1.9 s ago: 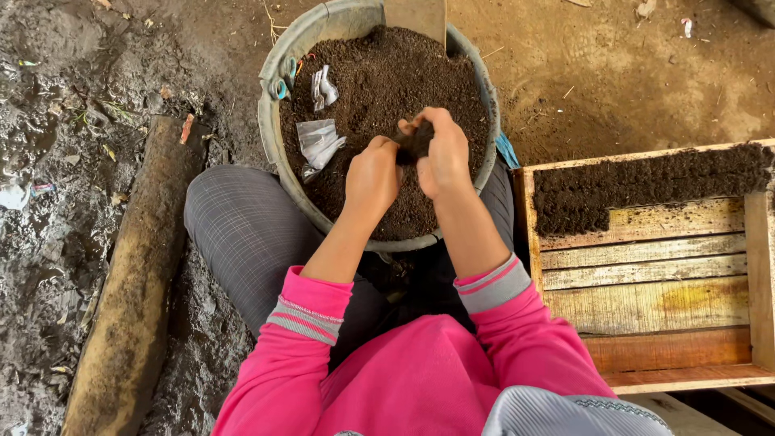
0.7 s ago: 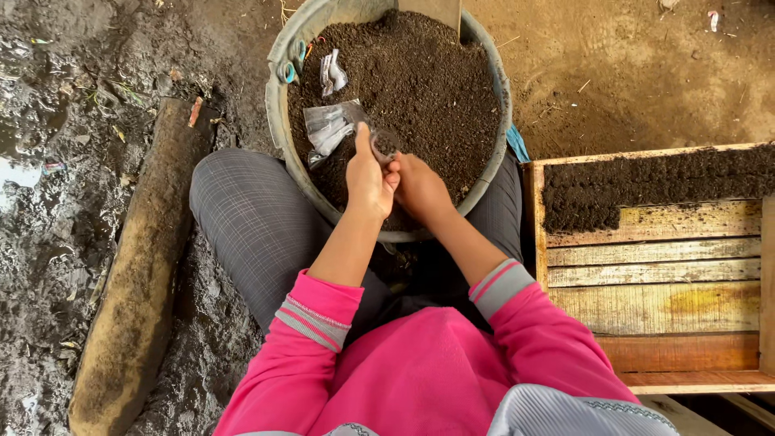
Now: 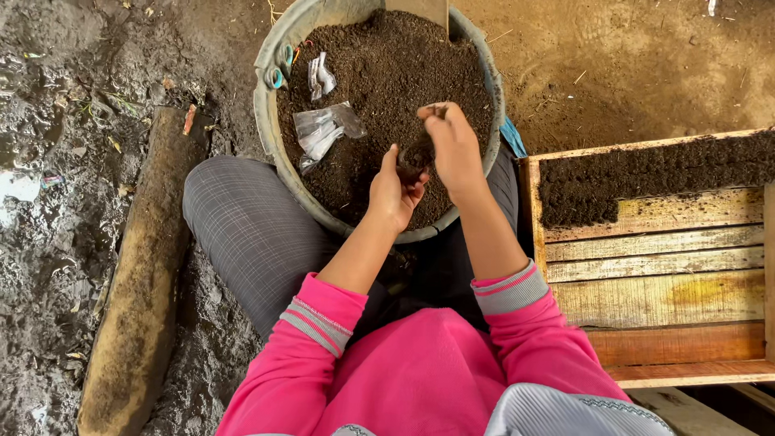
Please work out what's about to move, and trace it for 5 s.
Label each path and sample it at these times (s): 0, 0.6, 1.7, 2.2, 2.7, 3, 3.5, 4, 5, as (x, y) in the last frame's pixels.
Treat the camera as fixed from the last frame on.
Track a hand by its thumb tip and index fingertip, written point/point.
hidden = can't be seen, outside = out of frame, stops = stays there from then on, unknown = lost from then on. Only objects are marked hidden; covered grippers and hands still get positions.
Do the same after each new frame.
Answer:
small clear plastic seedling bag: (411, 167) (610, 174) hidden hidden hidden hidden hidden hidden hidden
small clear plastic seedling bag: hidden hidden (368, 122) (394, 124) (380, 149) (367, 138) (402, 153) (393, 153) (407, 165)
left hand: (396, 147)/(416, 163) (547, 206)/(547, 192) (324, 126)/(306, 110) (387, 137)/(377, 123) (366, 147)/(361, 145) (350, 139)/(358, 140) (395, 165)/(392, 148) (360, 127)/(369, 134) (384, 141)/(416, 165)
right hand: (430, 121)/(420, 116) (599, 183)/(614, 174) (373, 137)/(372, 137) (411, 135)/(428, 116) (396, 147)/(396, 144) (370, 153)/(380, 147) (420, 111)/(412, 120) (392, 161)/(395, 139) (439, 95)/(431, 115)

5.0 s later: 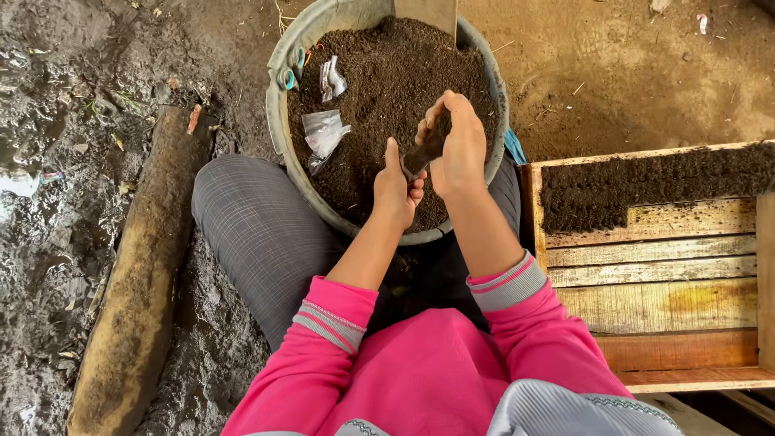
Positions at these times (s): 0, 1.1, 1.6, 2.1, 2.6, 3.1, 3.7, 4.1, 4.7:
small clear plastic seedling bag: (413, 166) (647, 214) (628, 208) hidden hidden hidden hidden hidden hidden
small clear plastic seedling bag: hidden hidden hidden hidden (368, 133) (390, 142) (411, 168) (389, 159) (408, 167)
left hand: (391, 142)/(422, 166) (572, 286)/(577, 275) (491, 192)/(489, 187) (340, 135)/(329, 137) (360, 136)/(354, 130) (377, 136)/(386, 133) (405, 170)/(407, 151) (367, 141)/(389, 149) (387, 143)/(413, 173)
right hand: (450, 97)/(442, 116) (636, 220)/(649, 221) (630, 205)/(642, 208) (379, 148)/(383, 136) (381, 133)/(379, 132) (416, 119)/(403, 131) (403, 178)/(401, 159) (405, 146)/(412, 133) (466, 136)/(452, 144)

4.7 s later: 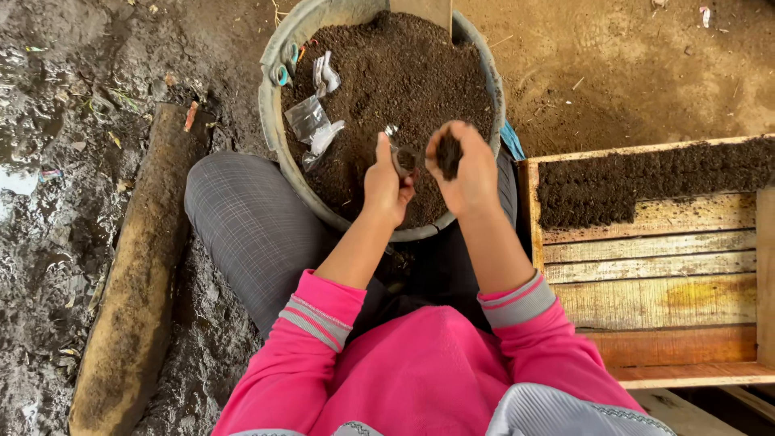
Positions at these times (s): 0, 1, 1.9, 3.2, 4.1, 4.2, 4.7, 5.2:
small clear plastic seedling bag: (403, 161) (614, 173) hidden hidden hidden hidden hidden hidden
small clear plastic seedling bag: (390, 131) (390, 131) (392, 137) (378, 132) (402, 156) (399, 148) (362, 144) (404, 160)
left hand: (383, 137)/(409, 167) (557, 203)/(552, 181) (352, 124)/(345, 102) (362, 132)/(371, 128) (378, 137)/(374, 133) (367, 121)/(362, 122) (341, 122)/(368, 140) (386, 133)/(412, 156)
right hand: (461, 130)/(446, 137) (595, 174)/(617, 167) (391, 153)/(394, 144) (378, 155)/(385, 142) (395, 168)/(396, 149) (392, 156)/(395, 137) (378, 168)/(379, 158) (451, 78)/(437, 101)

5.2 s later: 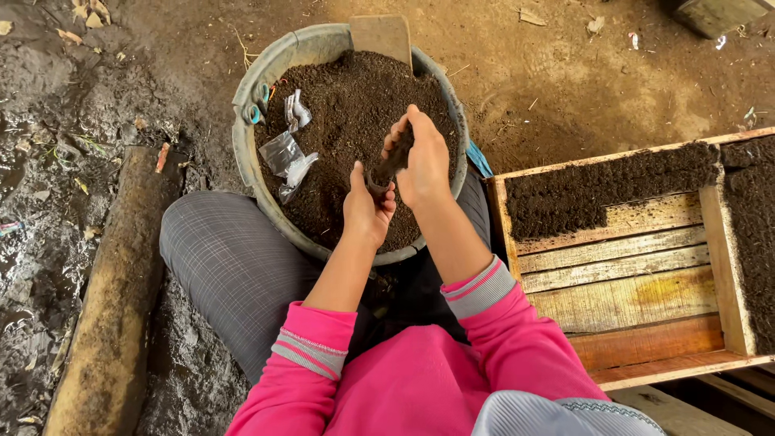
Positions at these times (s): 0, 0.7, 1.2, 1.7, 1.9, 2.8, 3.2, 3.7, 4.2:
small clear plastic seedling bag: (378, 185) (369, 167) (628, 215) (604, 212) hidden hidden hidden hidden hidden
small clear plastic seedling bag: hidden hidden hidden hidden hidden (355, 153) (353, 161) (385, 175) (379, 179)
left hand: (358, 162)/(385, 181) (357, 162)/(368, 168) (538, 269)/(549, 253) (437, 202)/(436, 180) (306, 152)/(283, 138) (357, 155)/(344, 162) (334, 156)/(340, 157) (375, 189)/(375, 173) (351, 147)/(342, 150)
right hand: (414, 109)/(403, 130) (368, 180)/(365, 146) (614, 225)/(625, 224) (595, 211)/(607, 216) (474, 152)/(482, 149) (367, 149)/(360, 152) (348, 180)/(360, 175) (405, 136)/(388, 144) (368, 193)/(373, 173)

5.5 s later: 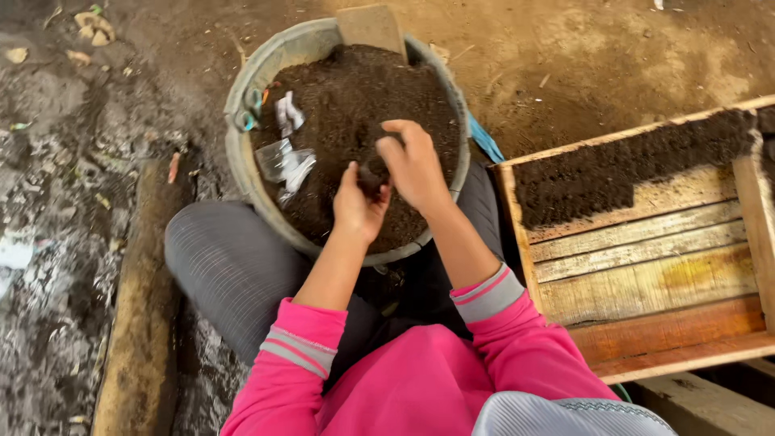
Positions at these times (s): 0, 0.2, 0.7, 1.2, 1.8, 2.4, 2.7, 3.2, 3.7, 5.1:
stack of clear plastic bags: (294, 168) (294, 168) (294, 168) (294, 168) (313, 171) (294, 179) stops
small clear plastic seedling bag: (371, 177) (377, 166) (664, 195) (655, 192) hidden hidden hidden hidden hidden hidden
small clear plastic seedling bag: hidden hidden hidden hidden hidden (359, 160) (351, 168) (386, 170) (381, 189) (378, 178)
left hand: (355, 161)/(372, 173) (373, 158)/(373, 172) (559, 267)/(571, 252) (537, 236)/(550, 218) (314, 168)/(300, 168) (358, 163)/(353, 166) (337, 163)/(333, 158) (381, 187)/(382, 173) (364, 181)/(370, 171) (361, 161)/(381, 177)
right hand: (381, 145)/(382, 129) (375, 181)/(383, 146) (653, 203)/(667, 198) (633, 198)/(647, 189) (343, 168)/(357, 157) (370, 161)/(369, 161) (369, 166)/(385, 162) (404, 121)/(389, 138) (373, 201)/(370, 180) (386, 140)/(378, 130)

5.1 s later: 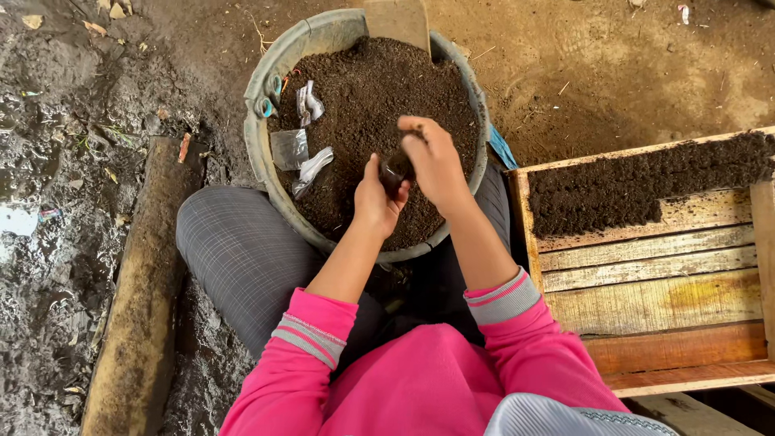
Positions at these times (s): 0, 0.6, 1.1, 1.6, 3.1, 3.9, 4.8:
small clear plastic seedling bag: (392, 173) (636, 187) (669, 212) hidden hidden hidden hidden
small clear plastic seedling bag: hidden hidden hidden hidden (367, 150) (398, 176) (353, 168)
left hand: (376, 155)/(395, 172) (553, 221)/(559, 184) (555, 262)/(581, 239) (363, 151)/(369, 138) (350, 164)/(350, 156) (389, 188)/(393, 177) (327, 150)/(351, 158)
right hand: (406, 135)/(397, 125) (623, 190)/(645, 177) (651, 217)/(654, 211) (574, 138)/(573, 124) (375, 149)/(374, 148) (407, 137)/(416, 130) (365, 217)/(376, 208)

